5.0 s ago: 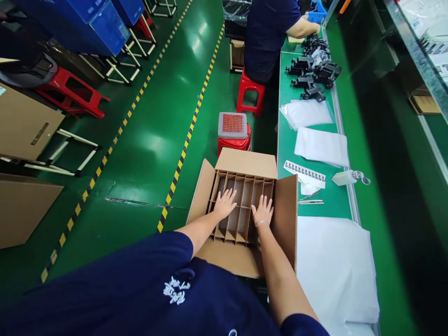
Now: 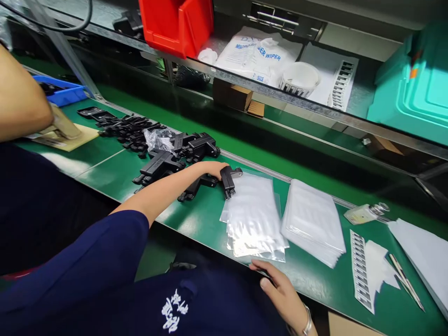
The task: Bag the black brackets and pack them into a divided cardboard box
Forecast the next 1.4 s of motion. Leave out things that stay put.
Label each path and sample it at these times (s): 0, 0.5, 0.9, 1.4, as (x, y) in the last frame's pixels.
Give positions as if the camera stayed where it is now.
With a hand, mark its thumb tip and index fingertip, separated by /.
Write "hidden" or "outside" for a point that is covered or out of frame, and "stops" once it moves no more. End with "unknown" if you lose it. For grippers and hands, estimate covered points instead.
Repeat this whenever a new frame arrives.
black plastic bracket: (227, 178) (245, 171) (281, 220) (262, 219)
left hand: (217, 180)/(227, 167) (250, 172)/(249, 171) (278, 205)/(267, 219) (258, 219)/(252, 203)
right hand: (259, 276)/(251, 260) (293, 239)/(298, 222) (290, 221)/(306, 208) (288, 219)/(279, 229)

